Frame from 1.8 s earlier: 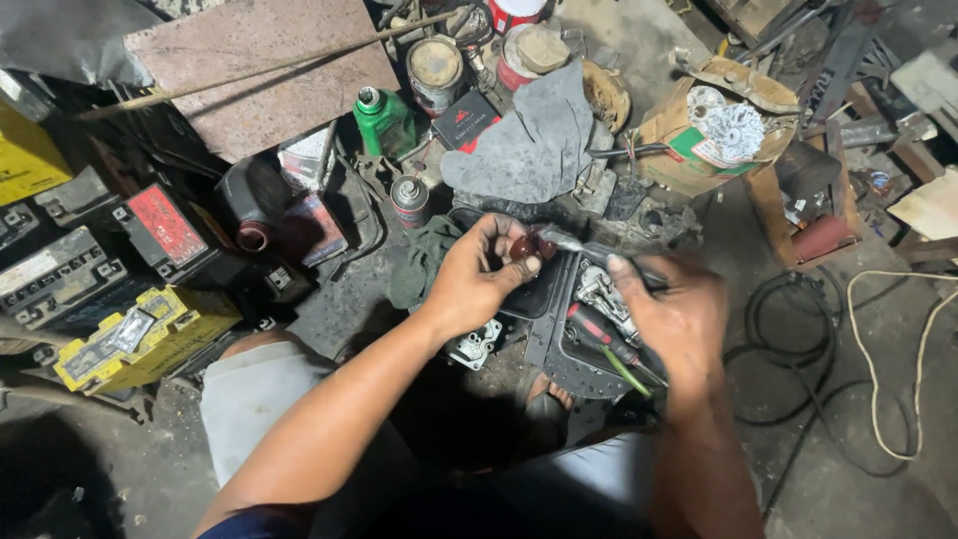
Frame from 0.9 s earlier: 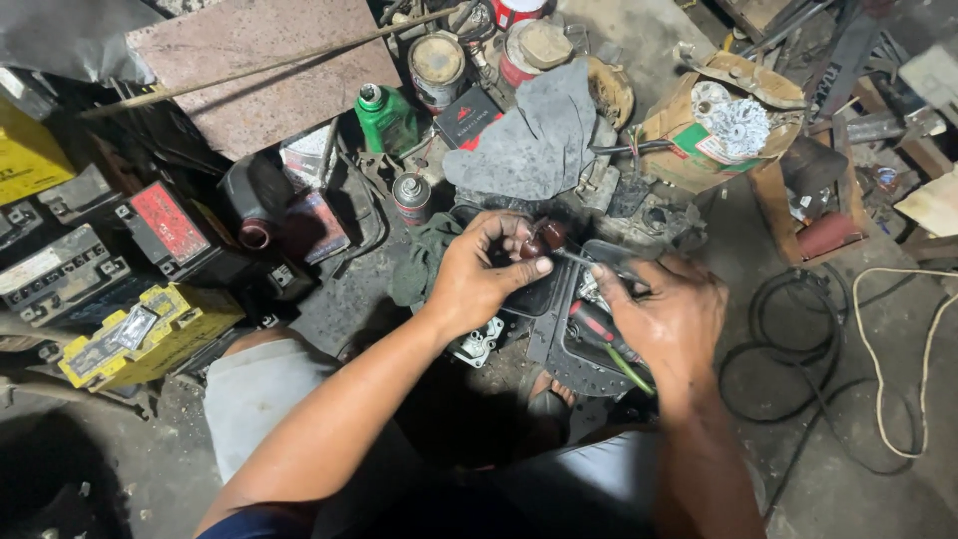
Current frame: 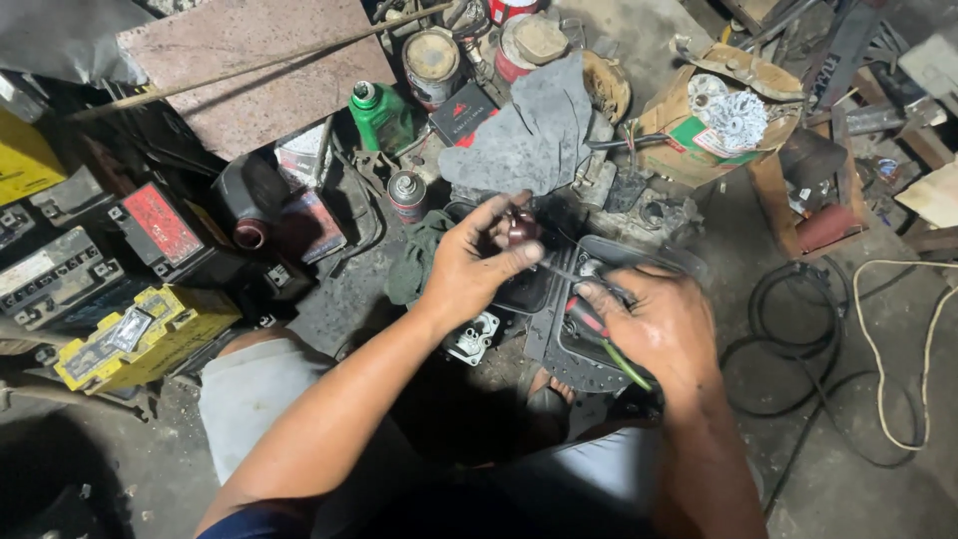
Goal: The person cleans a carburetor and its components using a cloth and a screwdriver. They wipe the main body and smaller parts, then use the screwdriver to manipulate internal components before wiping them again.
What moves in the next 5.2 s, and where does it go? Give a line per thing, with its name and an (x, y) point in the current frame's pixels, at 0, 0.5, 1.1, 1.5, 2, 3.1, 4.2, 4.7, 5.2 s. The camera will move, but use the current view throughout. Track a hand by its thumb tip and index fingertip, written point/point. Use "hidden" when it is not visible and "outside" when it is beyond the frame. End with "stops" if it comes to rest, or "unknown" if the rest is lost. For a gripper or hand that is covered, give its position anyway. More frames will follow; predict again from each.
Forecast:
dark red carburetor float: (519, 229) (511, 244) (505, 230) (511, 234) (509, 237) (517, 243) (505, 248) (504, 247) (513, 250)
green-handled toothbrush: (576, 279) (568, 261) (545, 276) (545, 278) (580, 261) (562, 290) (559, 282) (567, 270) (597, 257)
left hand: (539, 250)/(522, 192) (488, 208)/(513, 256) (452, 195)/(532, 231) (465, 203)/(529, 227) (501, 215)/(525, 243) (503, 209)/(531, 232) (487, 213)/(527, 248) (488, 216)/(518, 250) (496, 221)/(543, 253)
right hand: (585, 285)/(599, 286) (589, 272)/(588, 279) (571, 284)/(564, 294) (570, 286)/(564, 299) (596, 273)/(599, 276) (581, 301)/(586, 301) (583, 292)/(587, 293) (587, 288)/(589, 293) (618, 273)/(627, 277)

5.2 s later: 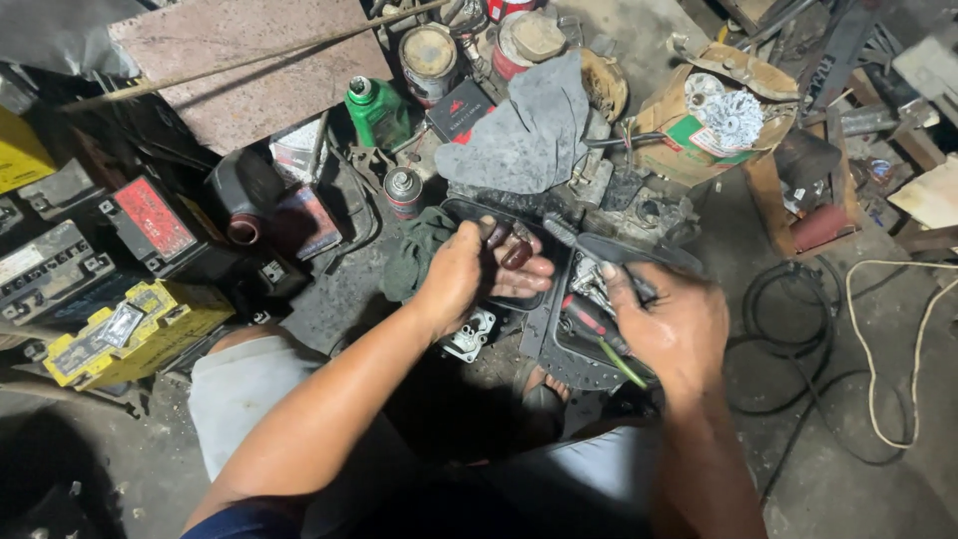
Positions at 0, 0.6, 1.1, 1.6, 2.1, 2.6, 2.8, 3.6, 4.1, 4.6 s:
dark red carburetor float: (509, 247) (498, 252) (497, 254) (518, 257) (520, 260) (501, 227) (495, 220) (499, 253) (499, 258) (507, 250)
green-handled toothbrush: (593, 255) (579, 261) (592, 255) (581, 260) (580, 272) (582, 270) (564, 277) (522, 334) stops
dark green cloth: (415, 250) (415, 250) (415, 250) (415, 250) (415, 250) (415, 250) (415, 250) (415, 250) (425, 244) (434, 238)
left hand: (492, 218)/(539, 251) (490, 223)/(519, 259) (492, 222)/(513, 263) (519, 281)/(515, 222) (512, 277)/(513, 226) (497, 260)/(488, 194) (490, 249)/(481, 183) (493, 274)/(495, 217) (490, 286)/(499, 217) (429, 264)/(419, 233)
right hand: (614, 271)/(623, 276) (602, 276)/(608, 276) (619, 272)/(627, 274) (606, 272)/(602, 277) (608, 283)/(606, 287) (607, 301)/(606, 286) (577, 313)/(573, 281) (526, 259)/(515, 243) (518, 257)/(520, 249) (525, 259)/(527, 254)

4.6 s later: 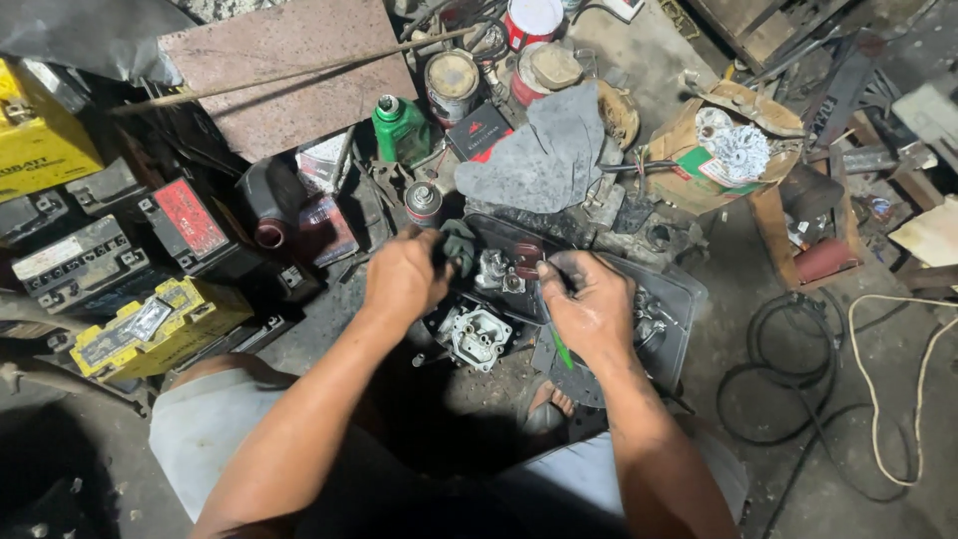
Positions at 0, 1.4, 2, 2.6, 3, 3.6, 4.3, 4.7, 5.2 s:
dark red carburetor float: (528, 262) hidden (510, 254) hidden hidden (520, 280) (516, 283) (514, 285) (515, 290)
dark green cloth: (457, 249) (488, 255) (482, 272) (502, 264) (504, 258) (481, 255) (495, 263) (476, 252) (507, 270)
left hand: (450, 274)/(440, 244) (509, 267)/(492, 242) (459, 217)/(473, 218) (516, 293)/(503, 240) (508, 282)/(501, 240) (476, 251)/(490, 223) (493, 275)/(494, 254) (464, 240)/(476, 236) (511, 290)/(515, 247)
right hand: (545, 272)/(547, 267) (506, 285)/(511, 281) (527, 272)/(534, 269) (527, 293)/(530, 286) (534, 287)/(530, 284) (548, 282)/(545, 286) (520, 293)/(523, 293) (541, 292)/(537, 290) (530, 288)/(526, 291)

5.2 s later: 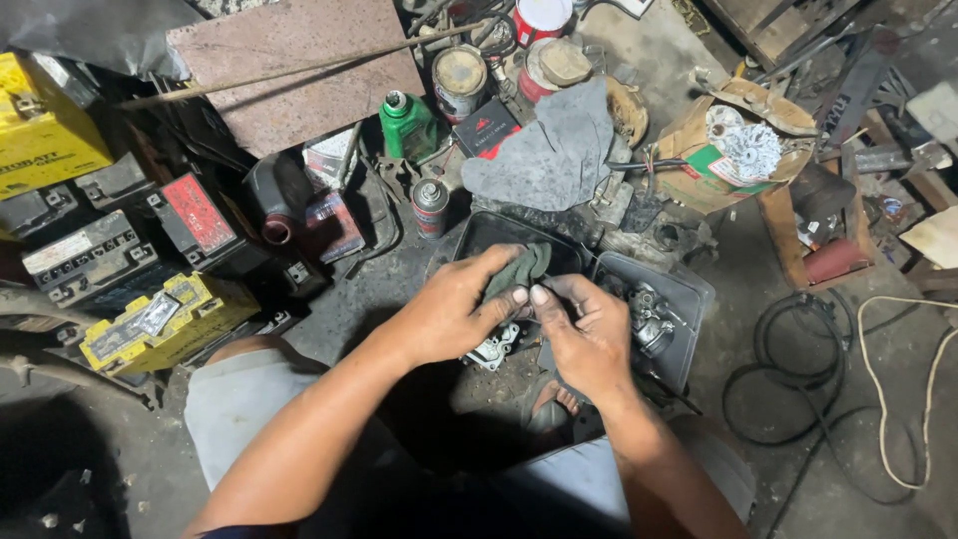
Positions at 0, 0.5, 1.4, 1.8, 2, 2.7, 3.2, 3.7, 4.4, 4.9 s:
dark red carburetor float: (525, 291) (526, 297) (546, 254) (539, 263) (537, 267) (534, 281) (549, 268) (556, 276) (547, 273) (557, 279)
dark green cloth: (518, 271) (510, 272) (487, 268) (509, 258) (506, 259) (496, 262) (505, 280) (516, 280) (501, 283) (513, 304)
left hand: (521, 291)/(526, 248) (510, 293)/(506, 260) (479, 246)/(478, 216) (525, 286)/(518, 232) (519, 279)/(515, 237) (494, 267)/(500, 254) (488, 266)/(504, 228) (527, 298)/(523, 271) (471, 239)/(485, 226) (536, 309)/(541, 266)
right hand: (540, 289)/(536, 292) (541, 290)/(536, 296) (566, 274)/(567, 268) (545, 289)/(550, 282) (539, 293)/(541, 292) (533, 312)/(543, 312) (564, 292)/(558, 294) (546, 300)/(553, 303) (560, 298)/(559, 296) (551, 305)/(553, 305)

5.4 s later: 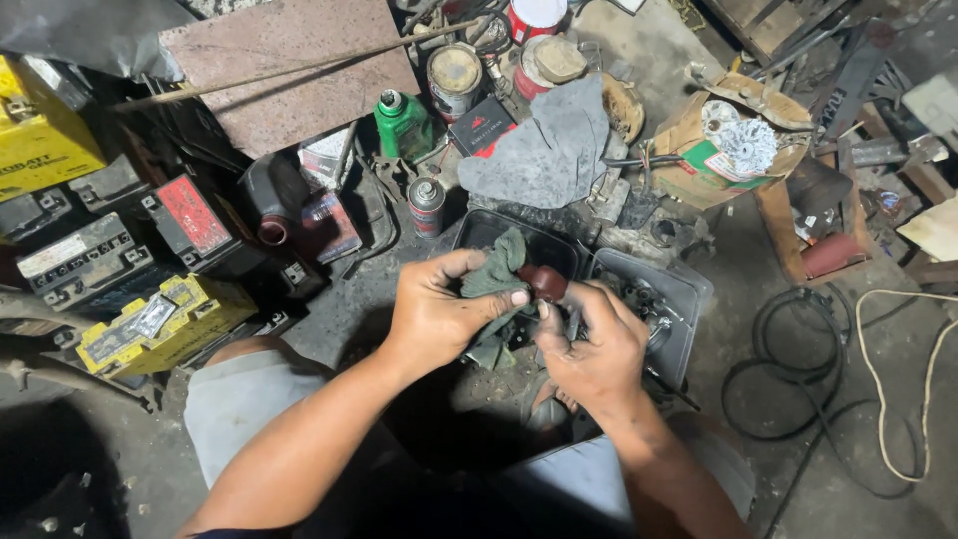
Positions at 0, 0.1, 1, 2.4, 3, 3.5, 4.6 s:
dark red carburetor float: (545, 281) (541, 283) (512, 327) (498, 325) (525, 293) hidden (588, 283)
dark green cloth: (495, 287) (495, 287) (489, 304) (488, 263) (453, 279) (506, 300) (416, 257)
left hand: (525, 298)/(505, 276) (526, 294)/(507, 270) (507, 311)/(521, 272) (494, 266)/(482, 276) (424, 240)/(454, 215) (504, 334)/(521, 290) (417, 243)/(403, 231)
right hand: (551, 301)/(555, 296) (551, 299)/(557, 294) (538, 308)/(534, 304) (487, 338)/(508, 296) (523, 324)/(555, 267) (520, 325)/(541, 276) (611, 300)/(619, 288)

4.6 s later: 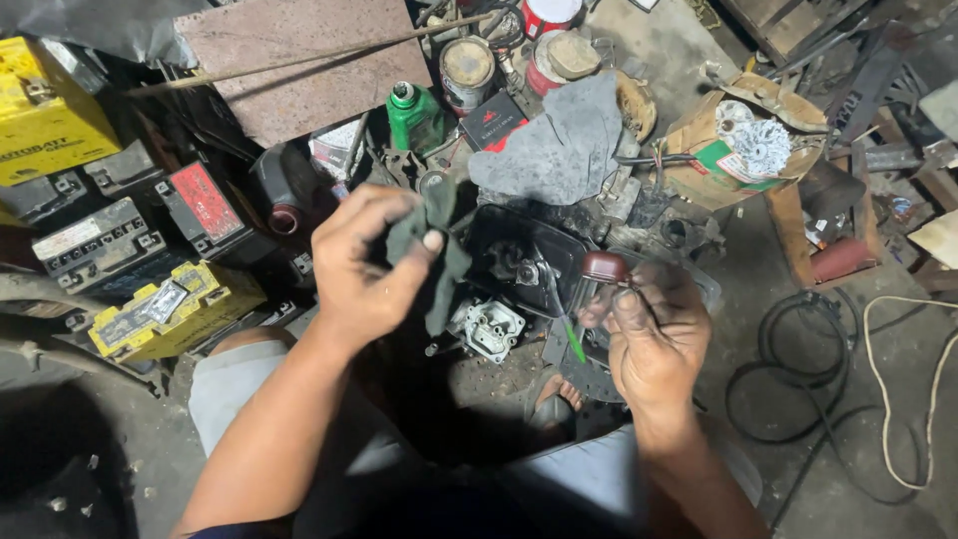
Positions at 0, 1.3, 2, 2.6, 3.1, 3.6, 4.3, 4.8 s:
dark red carburetor float: (602, 279) (585, 264) (598, 264) (548, 277) (548, 283) hidden hidden hidden
dark green cloth: (431, 247) hidden hidden (457, 261) stops
silver carburetor body: (663, 303) (663, 303) (663, 303) (663, 303) (663, 303) (663, 303) (634, 279) (649, 287)
left hand: (433, 233)/(420, 221) (442, 277)/(427, 244) (449, 284)/(427, 235) (544, 308)/(541, 237) (542, 296)/(541, 275) (517, 296)/(515, 266) (525, 279)/(518, 265) (543, 312)/(542, 294)
right hand: (624, 295)/(633, 284) (606, 280)/(619, 276) (619, 273)/(627, 266) (565, 281)/(576, 274) (561, 281)/(559, 274) (658, 276)/(672, 260) (627, 318)/(644, 290) (646, 311)/(659, 288)

